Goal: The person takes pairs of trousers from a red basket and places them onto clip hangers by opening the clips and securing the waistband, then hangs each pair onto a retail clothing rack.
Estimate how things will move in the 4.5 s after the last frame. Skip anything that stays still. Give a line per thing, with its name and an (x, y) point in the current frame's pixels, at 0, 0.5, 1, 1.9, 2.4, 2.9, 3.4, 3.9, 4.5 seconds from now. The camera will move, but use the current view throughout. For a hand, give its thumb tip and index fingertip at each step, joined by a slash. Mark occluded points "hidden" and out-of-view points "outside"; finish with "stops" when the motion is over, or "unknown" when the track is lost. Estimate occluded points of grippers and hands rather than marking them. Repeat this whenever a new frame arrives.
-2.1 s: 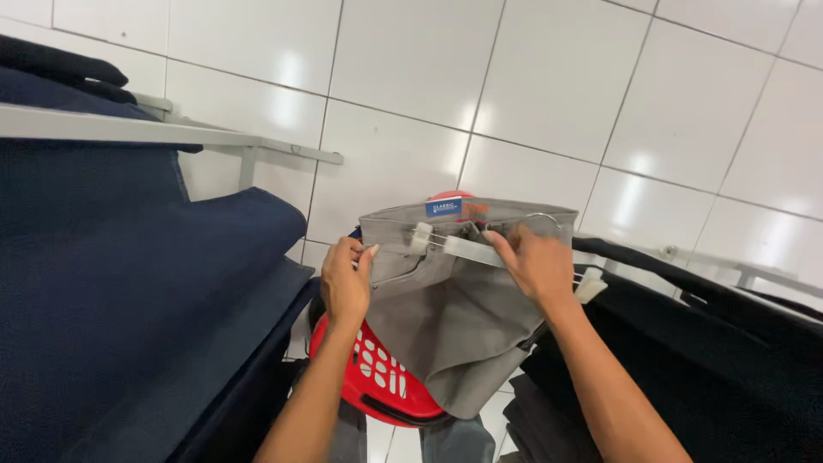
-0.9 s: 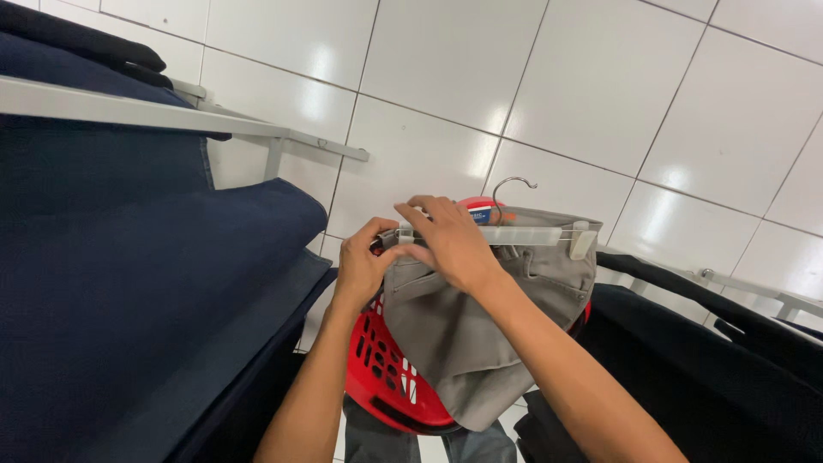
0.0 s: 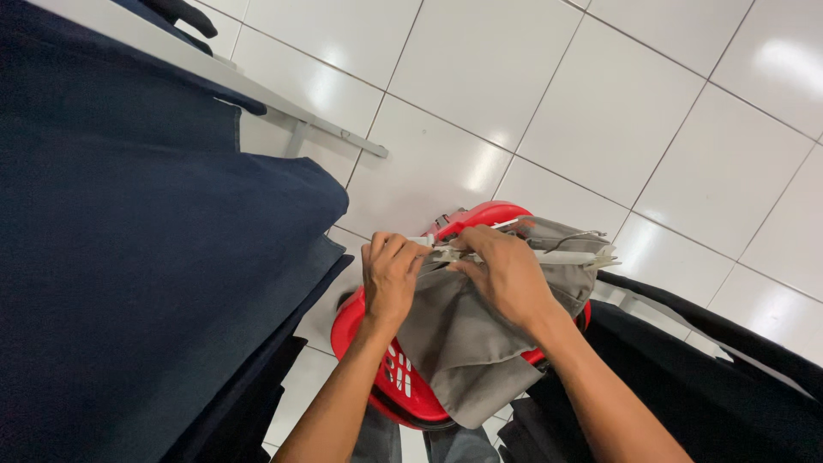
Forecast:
grey trousers: (486, 328) (474, 332) (465, 331) (472, 321) (488, 305) (507, 312) (506, 317) (522, 319) (544, 322)
white clip hanger: (521, 257) (519, 234) (506, 243) (509, 218) (501, 217) (502, 219) (517, 222) (535, 229) (531, 234)
left hand: (422, 259)/(427, 254) (422, 260)/(426, 257) (416, 260)/(418, 254) (426, 243)/(419, 222) (416, 238)/(413, 213) (583, 235)/(588, 190) (622, 223)/(608, 213) (637, 229)/(622, 222) (630, 244)/(617, 235)
right hand: (454, 267)/(454, 250) (453, 267)/(452, 264) (440, 263)/(438, 256) (465, 233)/(462, 213) (580, 241)/(576, 230) (579, 241)/(574, 233) (581, 264)/(575, 259) (598, 256)/(587, 257) (610, 255)/(600, 256)

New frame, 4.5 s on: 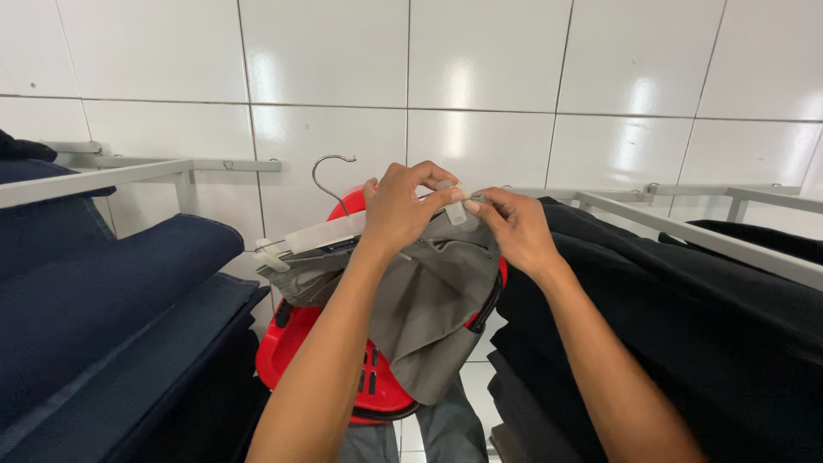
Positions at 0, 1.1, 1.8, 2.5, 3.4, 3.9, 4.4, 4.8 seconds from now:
grey trousers: (418, 302) (431, 354) outside outside outside outside outside outside
white clip hanger: (360, 224) (426, 283) outside outside outside outside outside outside
left hand: (464, 193)/(457, 185) (323, 289)/(329, 265) outside outside outside outside outside outside
right hand: (471, 203)/(468, 205) (532, 323)/(542, 295) outside outside outside outside outside outside

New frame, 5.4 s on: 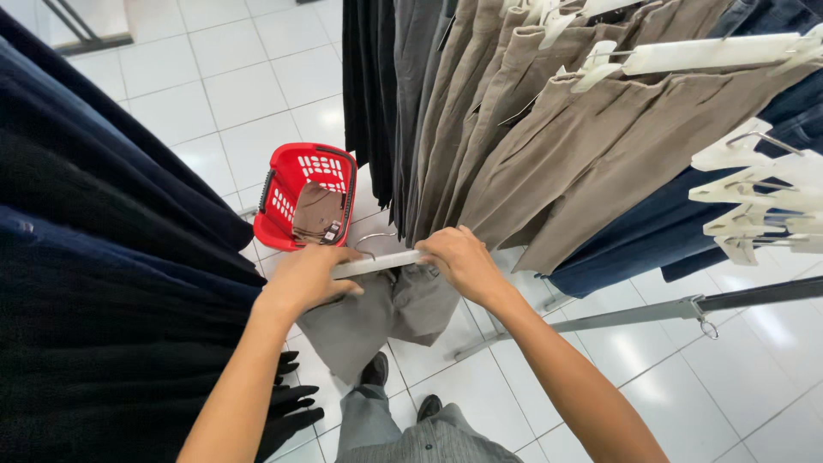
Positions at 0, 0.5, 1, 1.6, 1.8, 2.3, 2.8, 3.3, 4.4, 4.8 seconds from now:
grey trousers: (379, 306) (386, 280) (416, 281) (456, 255) (475, 240) (552, 221) (589, 216) (586, 212) (592, 201) (578, 209)
white clip hanger: (379, 264) (426, 243) (452, 251) (531, 195) (560, 181) (677, 138) (736, 125) (730, 122) (745, 109) (745, 109)
left hand: (356, 290)/(359, 261) (400, 254)/(400, 242) (433, 267)/(429, 256) (513, 208)/(488, 213) (550, 193)/(527, 202) (678, 143)/(645, 155) (768, 118)/(726, 133) (752, 107)/(718, 111) (524, 234)/(502, 208) (507, 229)/(489, 251)
right hand: (423, 257)/(416, 248) (456, 247)/(454, 238) (476, 241)/(478, 230) (806, 74)/outside (769, 155)/outside (756, 193)/outside (773, 197)/outside (773, 195)/outside (569, 242)/(566, 233) (556, 230)/(552, 222)

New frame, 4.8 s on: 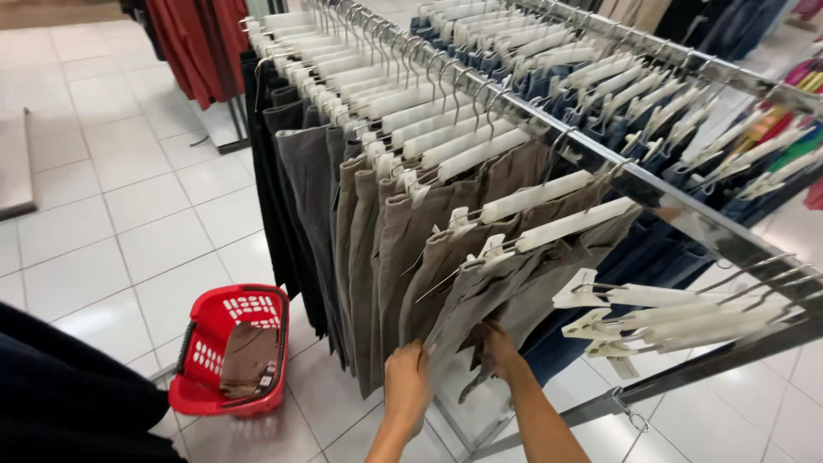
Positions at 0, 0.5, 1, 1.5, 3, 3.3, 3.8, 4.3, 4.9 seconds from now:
grey trousers: (495, 309) (472, 314) (493, 334) (502, 295) (452, 322) (446, 336) (446, 346) (451, 357) (435, 274)
left hand: (430, 344)/(416, 371) (403, 364)/(412, 364) (417, 390)/(413, 406) (410, 380)/(412, 389) (405, 443)/(403, 461) (394, 452)/(394, 461) outside outside (413, 451)/(411, 459)
right hand: (484, 329)/(481, 321) (444, 357)/(441, 359) (450, 394)/(463, 418) (447, 390)/(463, 411) (423, 436)/(433, 450) (430, 439)/(435, 448) (420, 455)/outside outside outside

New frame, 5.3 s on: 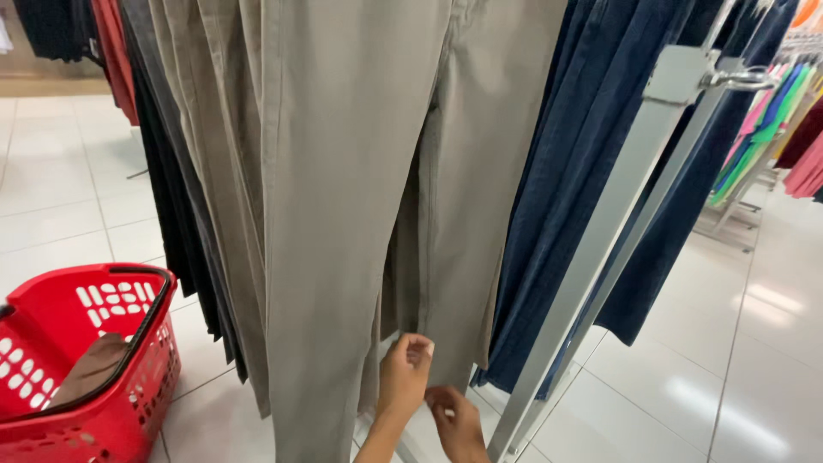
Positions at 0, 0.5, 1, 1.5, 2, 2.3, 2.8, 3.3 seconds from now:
grey trousers: (386, 180) (402, 166) (355, 159) (371, 159) (374, 152) (379, 184) (396, 233) (404, 259)
left hand: (429, 345)/(431, 349) (448, 227)/(431, 222) (393, 236)/(392, 257) (416, 278)/(407, 299) (424, 343)/(411, 367) (383, 354)/(368, 381) (381, 377)/(364, 408) (383, 431)/(359, 457)
right hand: (441, 406)/(426, 397) (501, 261)/(498, 253) (473, 241)/(472, 271) (474, 286)/(469, 302) (454, 340)/(464, 324) (452, 373)/(454, 401) (440, 398)/(449, 434) (432, 432)/outside

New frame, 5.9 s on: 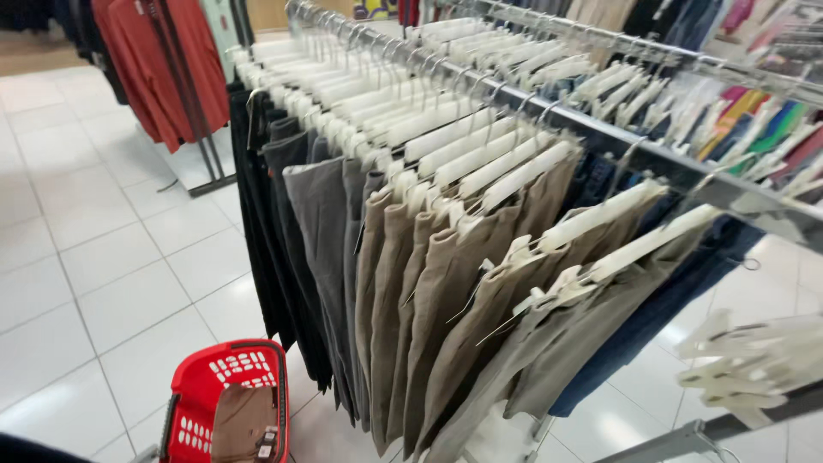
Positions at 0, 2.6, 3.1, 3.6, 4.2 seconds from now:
white clip hanger: hidden (740, 233) (614, 246) (489, 438) outside

